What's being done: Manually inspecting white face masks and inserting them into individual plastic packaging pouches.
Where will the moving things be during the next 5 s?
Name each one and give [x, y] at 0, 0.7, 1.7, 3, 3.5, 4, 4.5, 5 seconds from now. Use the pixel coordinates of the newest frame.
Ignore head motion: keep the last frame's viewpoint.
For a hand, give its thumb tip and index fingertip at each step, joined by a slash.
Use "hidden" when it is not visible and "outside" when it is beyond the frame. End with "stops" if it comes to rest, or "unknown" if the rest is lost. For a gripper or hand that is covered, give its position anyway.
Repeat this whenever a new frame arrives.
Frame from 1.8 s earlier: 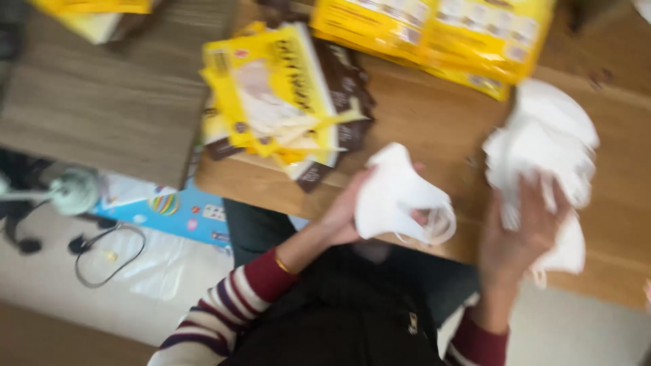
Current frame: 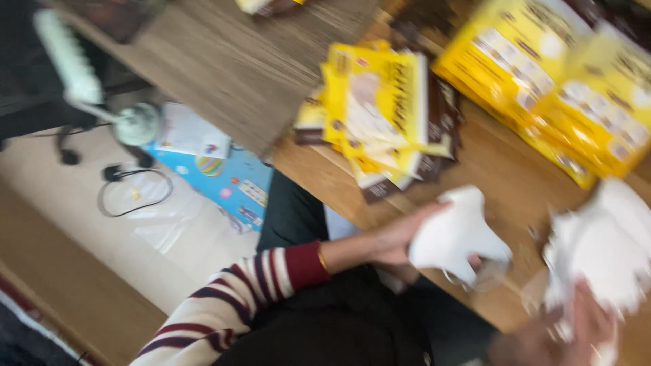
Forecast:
stack of white face masks: [456, 236] [459, 224] [464, 232] [460, 237] [471, 239] stops
white face mask: [595, 259] [482, 233] hidden hidden hidden hidden hidden hidden
white face mask: hidden [612, 258] [612, 258] [612, 258] [612, 258] [612, 258] [625, 262] [624, 262]
left hand: [469, 199]/[483, 225] [450, 195]/[477, 219] [456, 194]/[494, 224] [465, 224]/[483, 225] [473, 220]/[495, 220] stops
right hand: [556, 310]/[574, 296] [454, 252]/[455, 251] [433, 251]/[435, 245] [421, 257]/[456, 234] [543, 262]/[609, 258] [575, 266]/[634, 273] [597, 273]/[625, 270] [607, 279]/[625, 271]

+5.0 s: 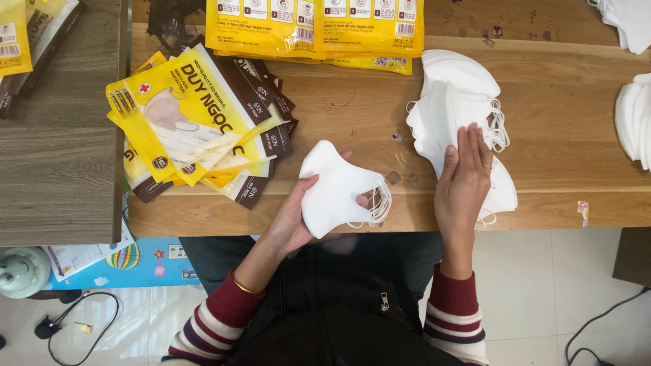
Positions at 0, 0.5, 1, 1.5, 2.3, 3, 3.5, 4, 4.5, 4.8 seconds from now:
stack of white face masks: [334, 189] [333, 188] [331, 188] [319, 192] [327, 184] [328, 183] [327, 182] [327, 182] [331, 187] [330, 187]
white face mask: [466, 118] [459, 120] [464, 130] [349, 177] [336, 179] hidden hidden hidden hidden hidden
left hand: [324, 174]/[348, 158] [322, 173]/[347, 158] [318, 172]/[345, 159] [314, 166]/[340, 168] [296, 157]/[347, 157] [295, 163]/[345, 153] [292, 164]/[343, 153] [297, 166]/[342, 156] stops
right hand: [452, 145]/[463, 127] [457, 150]/[463, 126] [463, 148]/[462, 139] [348, 196]/[346, 202] [323, 207]/[322, 207] [318, 213]/[317, 208] [302, 231]/[314, 211] [304, 229]/[316, 211] [418, 147]/[441, 128] [426, 147]/[451, 129]

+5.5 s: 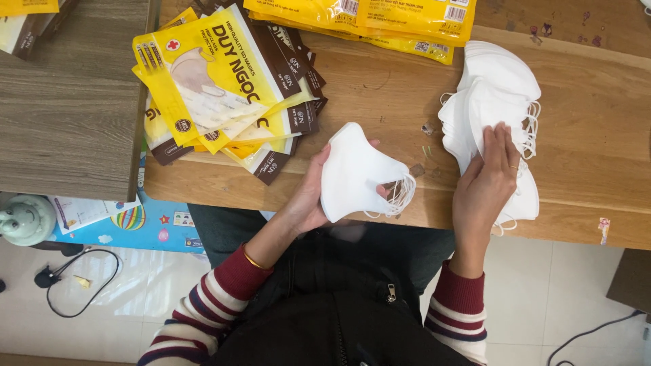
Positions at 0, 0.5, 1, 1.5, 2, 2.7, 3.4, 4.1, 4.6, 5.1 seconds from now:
stack of white face masks: [357, 173] [357, 173] [358, 173] [354, 173] [355, 172] [353, 170] [349, 167] [367, 174] [375, 167] [369, 166]
white face mask: [496, 114] [497, 115] [505, 129] [402, 166] [363, 163] [351, 167] hidden hidden hidden hidden
yellow Duy Ngoc plastic pouch: [216, 74] [216, 74] [216, 74] [216, 74] [216, 74] [216, 74] [216, 74] [216, 74] [216, 74] [197, 69]
left hand: [331, 146]/[370, 144] [332, 146]/[369, 143] [332, 144]/[377, 143] [331, 137]/[371, 146] [329, 141]/[367, 146] [328, 139]/[375, 144] [343, 144]/[368, 146] [355, 165]/[366, 165] [362, 165]/[354, 151] [292, 104]/[265, 68]
right hand: [483, 152]/[490, 127] [493, 152]/[494, 126] [513, 145]/[513, 135] [407, 183]/[405, 180] [351, 189]/[347, 187] [338, 194]/[335, 189] [329, 222]/[330, 194] [390, 187]/[421, 150] [384, 185]/[391, 158] [380, 176]/[384, 157]

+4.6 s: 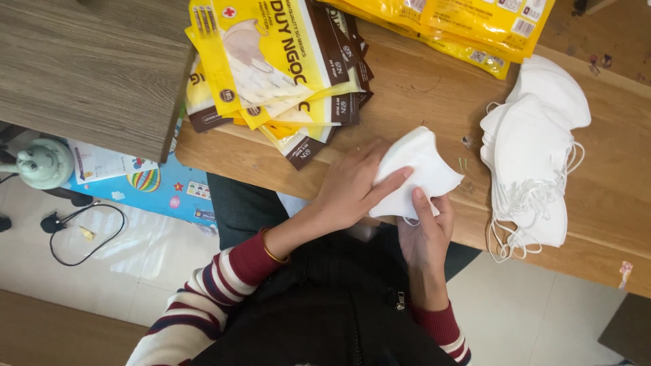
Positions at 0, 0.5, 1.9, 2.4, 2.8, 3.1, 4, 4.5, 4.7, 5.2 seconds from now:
stack of white face masks: [415, 173] [405, 170] hidden hidden hidden [460, 167] hidden hidden hidden [452, 173]
yellow Duy Ngoc plastic pouch: [273, 56] [254, 43] [330, 199] [361, 194] [379, 194] [372, 206] [368, 188] [369, 188] [362, 196] [381, 177]
left hand: [410, 169]/[399, 153] [339, 95]/[322, 54] [289, 159]/[304, 138] [391, 127]/[391, 106] [398, 166]/[412, 137] [394, 176]/[395, 153] [413, 169]/[412, 185] [435, 172]/[426, 186] [437, 165]/[436, 173] [445, 188]/[454, 125]

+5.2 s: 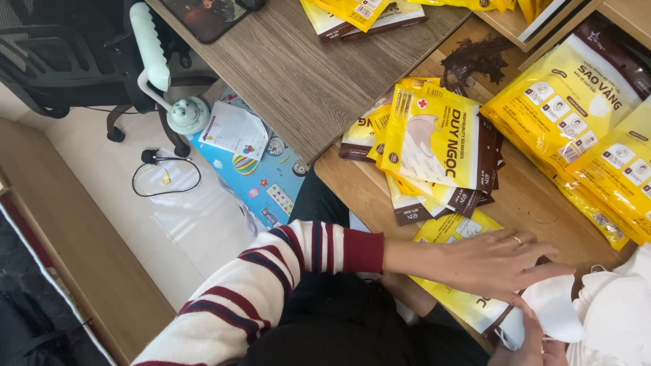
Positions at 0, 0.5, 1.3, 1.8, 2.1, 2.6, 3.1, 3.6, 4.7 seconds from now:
stack of white face masks: [547, 308] [547, 308] [503, 326] hidden hidden hidden hidden hidden hidden
yellow Duy Ngoc plastic pouch: [480, 274] [480, 274] [489, 274] [488, 298] [512, 324] [519, 307] [475, 291] [473, 315] [474, 299]
left hand: [532, 318]/[569, 267] [465, 339]/[563, 282] [473, 333]/[596, 331] outside [545, 352]/[555, 324] [524, 288]/[498, 286] [517, 289]/[508, 280] [510, 317]/[510, 307] [507, 278]/[493, 283]
right hand: [527, 306]/[551, 294] [530, 310]/[552, 299] [517, 325]/[568, 294] unknown

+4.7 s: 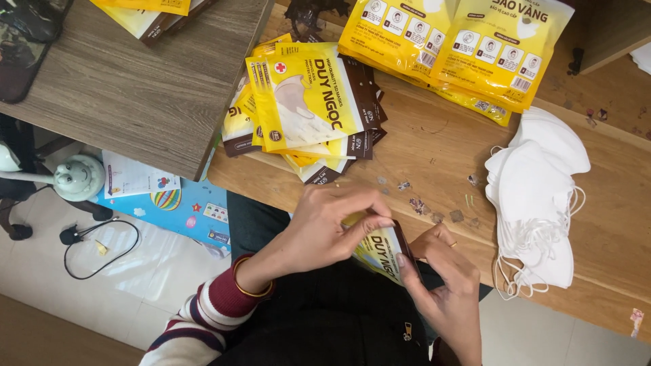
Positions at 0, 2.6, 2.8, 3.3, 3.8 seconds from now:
yellow Duy Ngoc plastic pouch: [378, 247] [442, 177] [447, 171] outside [420, 1]
left hand: [392, 216]/[382, 227] [371, 204]/[372, 157] [391, 198]/[388, 163] [399, 17]/outside [403, 12]/outside
right hand: [400, 254]/[407, 268] [441, 231]/[434, 219] [445, 232]/[435, 222] [441, 224]/[424, 213] [437, 224]/[421, 215]

